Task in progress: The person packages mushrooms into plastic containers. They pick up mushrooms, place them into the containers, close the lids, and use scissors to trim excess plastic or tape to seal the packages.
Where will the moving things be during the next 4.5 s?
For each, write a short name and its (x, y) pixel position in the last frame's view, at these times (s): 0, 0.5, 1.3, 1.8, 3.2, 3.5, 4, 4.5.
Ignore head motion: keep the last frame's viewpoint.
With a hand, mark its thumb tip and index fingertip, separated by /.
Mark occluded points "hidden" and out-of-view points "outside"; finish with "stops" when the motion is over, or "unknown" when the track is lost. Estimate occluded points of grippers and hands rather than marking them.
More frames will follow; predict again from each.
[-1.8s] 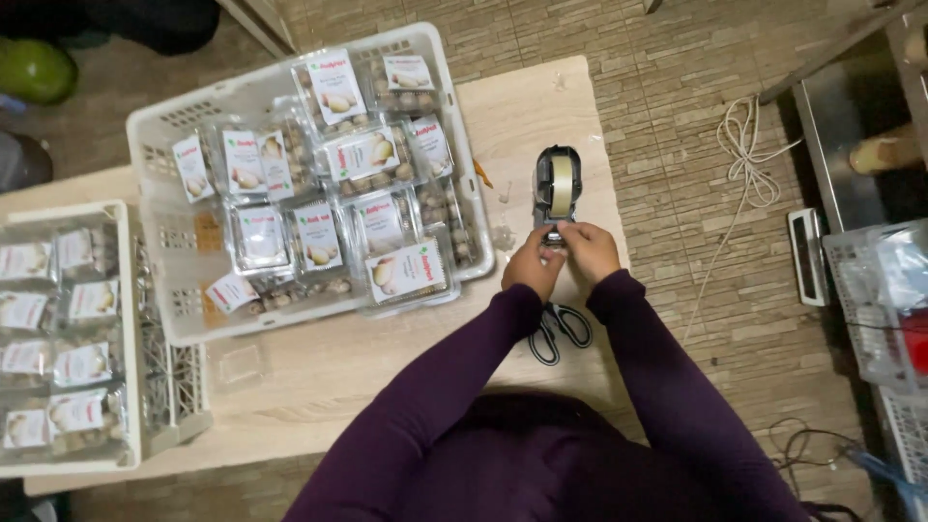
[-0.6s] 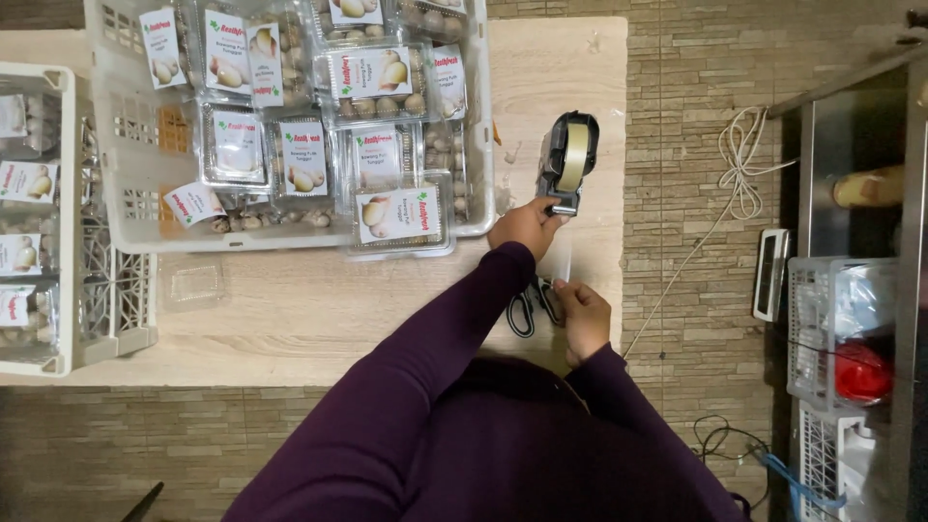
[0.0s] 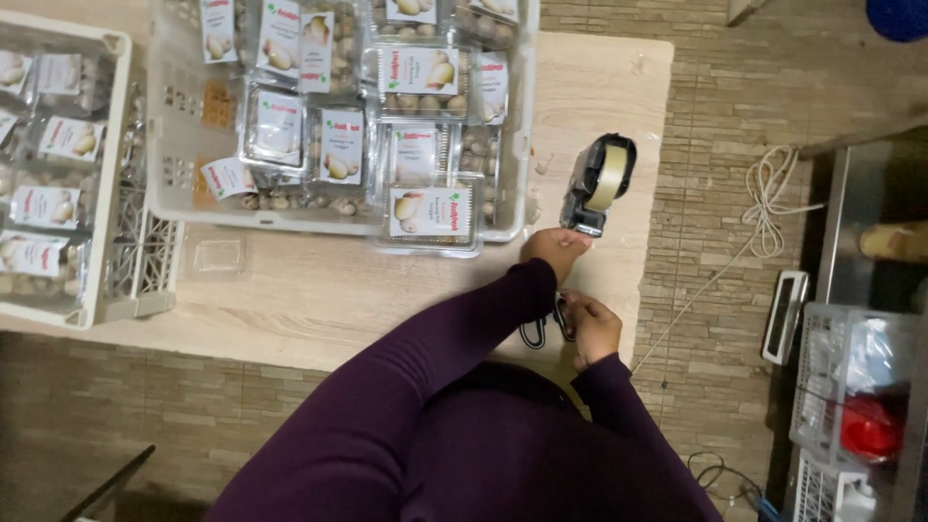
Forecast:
strip of clear tape: (571, 270) (558, 275) (482, 306) (434, 327) (416, 251) (415, 251) stops
left hand: (589, 242)/(590, 239) (560, 242)/(565, 244) (453, 298)/(436, 271) (382, 320)/(382, 315) (363, 249)/(345, 231) (364, 248)/(347, 232) (368, 247)/(350, 231) (362, 242)/(350, 229)
right hand: (570, 295)/(566, 293) (567, 301)/(564, 297) (514, 329)/(534, 290) (478, 330)/(478, 314) (466, 254)/(482, 219) (465, 250)/(481, 218) stops

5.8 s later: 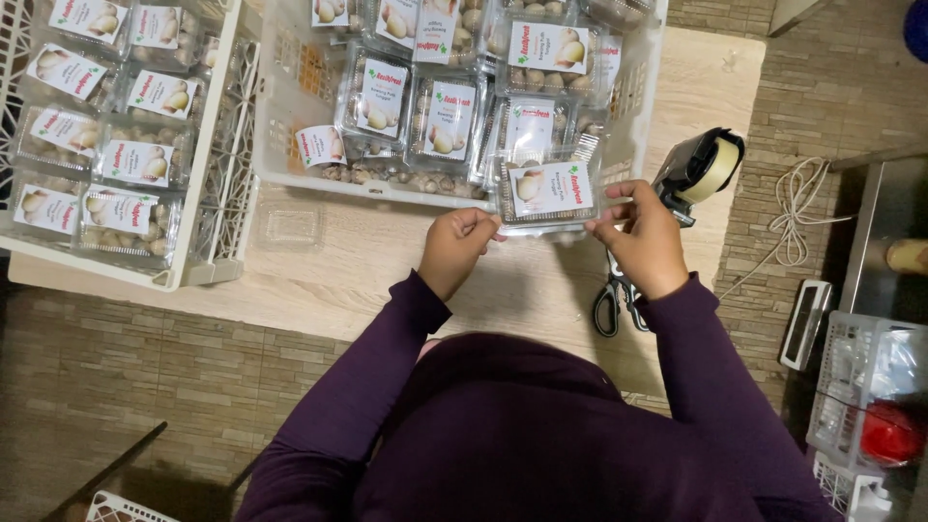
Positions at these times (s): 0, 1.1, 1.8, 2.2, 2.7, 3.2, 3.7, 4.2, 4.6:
left hand: (497, 222)/(505, 233) (523, 224)/(556, 206) (544, 243)/(567, 192) (541, 239)/(567, 194) (524, 225)/(565, 195) (528, 221)/(563, 192) (533, 255)/(524, 260) (500, 223)/(513, 233) (519, 217)/(517, 227)
right hand: (594, 226)/(608, 197) (585, 229)/(593, 194) (580, 231)/(588, 197) (576, 238)/(579, 243) (569, 238)/(572, 243) (570, 230)/(573, 237) (558, 228)/(564, 241) (569, 233)/(575, 244) (550, 244)/(555, 245)

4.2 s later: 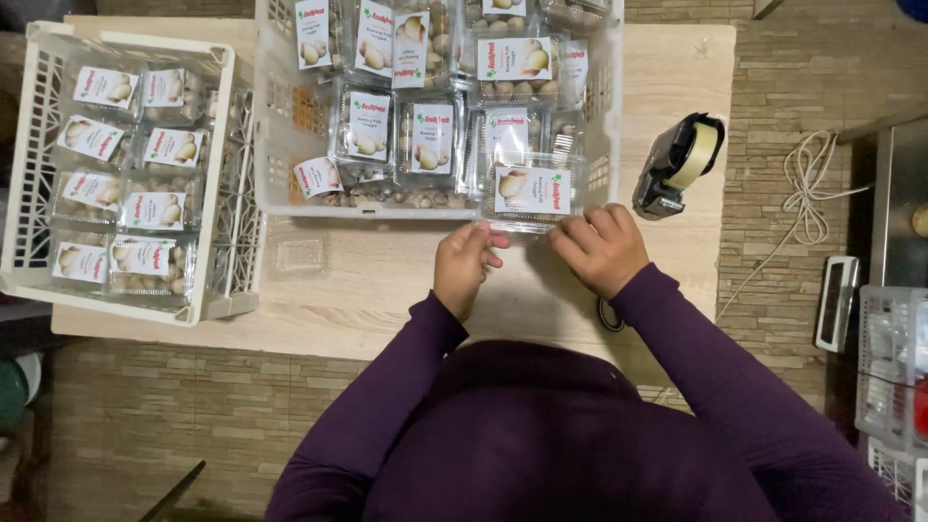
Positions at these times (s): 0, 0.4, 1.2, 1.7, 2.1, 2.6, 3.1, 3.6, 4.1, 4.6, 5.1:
clear plastic clamshell container with label: (531, 193) (523, 190) (518, 171) stops
strip of clear tape: hidden hidden hidden hidden hidden (682, 239) (675, 244) (669, 246) (652, 264) (652, 280) (578, 288)
left hand: (486, 225)/(501, 233) (503, 217)/(504, 227) (512, 167)/(503, 156) (682, 210)/(675, 193) (680, 209)/(673, 199) (682, 210)/(674, 200) (668, 218)/(667, 198) (683, 221)/(678, 218) (654, 225)/(654, 227) (651, 252)/(644, 248) (537, 272)/(530, 263)
right hand: (551, 226)/(558, 235) (534, 238)/(539, 239) (679, 213)/(683, 209) (678, 189)/(676, 195) (690, 204)/(688, 209) (683, 263)/(678, 268) (668, 270)/(664, 274) (669, 276)/(663, 272) (656, 278)/(653, 275) (656, 302)/(655, 301) (608, 298)/(617, 267)

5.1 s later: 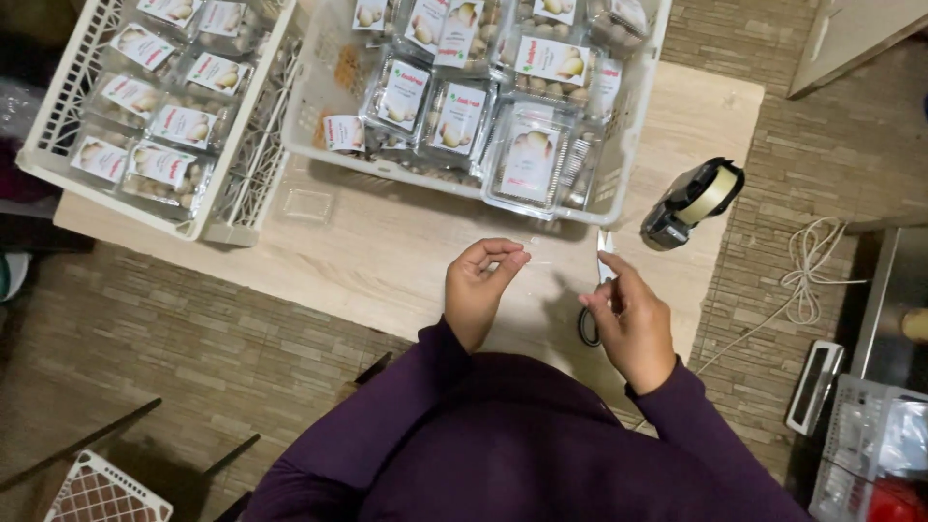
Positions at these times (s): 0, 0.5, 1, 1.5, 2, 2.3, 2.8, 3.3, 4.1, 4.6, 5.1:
strip of clear tape: (557, 277) (505, 254) (503, 237) (515, 226) (513, 211) (512, 212) (512, 215) (512, 215) (540, 226) hidden hidden
left hand: (521, 251)/(517, 242) (465, 226)/(464, 226) (463, 212)/(462, 205) (471, 213)/(457, 192) (476, 200)/(459, 179) (476, 199)/(459, 179) (473, 201)/(458, 183) (473, 201)/(459, 183) (537, 208)/(554, 157) (529, 210)/(556, 171) (517, 221)/(547, 176)
right hand: (583, 295)/(598, 267) (538, 281)/(540, 274) (538, 253)/(540, 248) (554, 238)/(575, 210) (555, 220)/(571, 198) (551, 222)/(570, 201) (549, 221)/(570, 199) (551, 224)/(569, 202) (556, 222)/(561, 214) (574, 225)/(582, 208) (537, 207)/(537, 219)

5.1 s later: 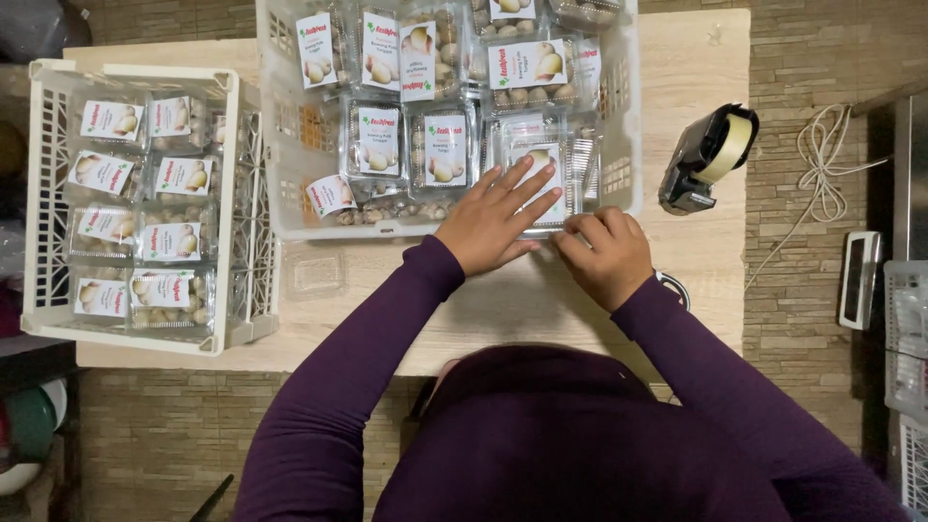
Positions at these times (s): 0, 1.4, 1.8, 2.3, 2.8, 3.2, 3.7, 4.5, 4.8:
clear plastic clamshell container with label: (534, 183) (534, 189) (533, 187) (538, 190) (535, 191) (545, 197) (544, 201) stops
black and white scissors: (661, 284) (661, 284) (661, 284) (661, 284) (661, 284) (661, 284) (642, 270) (646, 323) (674, 334)
left hand: (541, 245)/(561, 193) (508, 260)/(510, 268) (540, 238)/(532, 251) (511, 241)/(509, 248) (508, 241)/(510, 250) (503, 244)/(514, 254) (522, 234)/(516, 241) (616, 303)/(604, 277) (642, 276)/(643, 274)
right hand: (560, 229)/(565, 241) (554, 268)/(564, 275) (541, 245)/(541, 254) (550, 241)/(563, 253) (570, 238)/(577, 249) (599, 225)/(595, 241) (636, 301)/(648, 270) (651, 353)/(657, 311) (669, 362)/(679, 320)

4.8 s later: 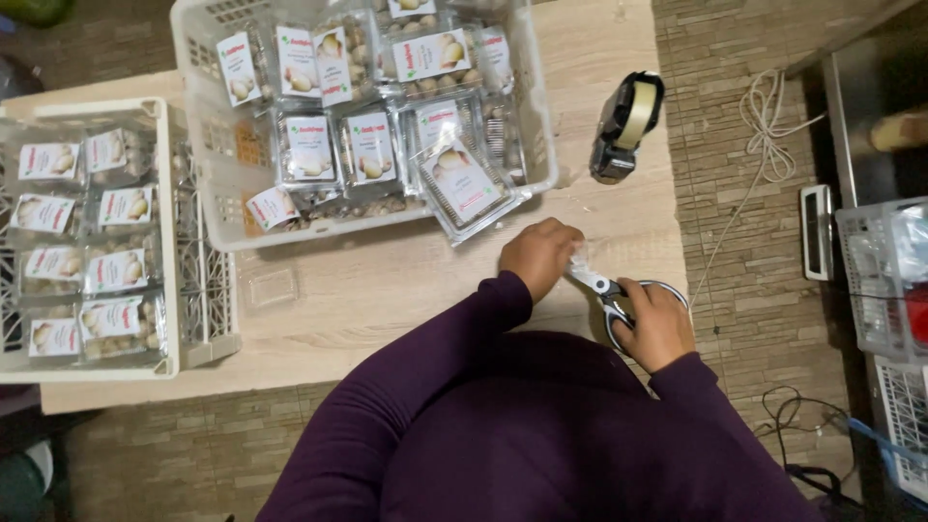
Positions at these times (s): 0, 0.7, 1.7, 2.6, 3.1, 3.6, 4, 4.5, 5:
clear plastic clamshell container with label: (461, 186) (461, 186) (465, 185) (481, 197) (481, 196) (477, 200) (474, 201) (464, 204) (462, 204)
black and white scissors: (606, 290) (621, 283) (565, 269) (557, 237) (555, 231) (552, 232) (551, 235) (546, 243) (543, 244)
left hand: (572, 241)/(576, 239) (590, 255)/(588, 252) (466, 245)/(469, 234) (498, 218)/(503, 240) (500, 219)/(501, 232) (498, 227)/(496, 238) (490, 230)/(492, 240) (480, 230)/(482, 242) (475, 231)/(478, 242)
right hand: (617, 323)/(621, 281) (628, 317)/(636, 275) (571, 290)/(557, 274) (560, 258)/(548, 247) (556, 252)/(545, 240) (557, 248)/(542, 238) (558, 253)/(543, 243) (555, 260)/(541, 252) (551, 259)/(539, 256)

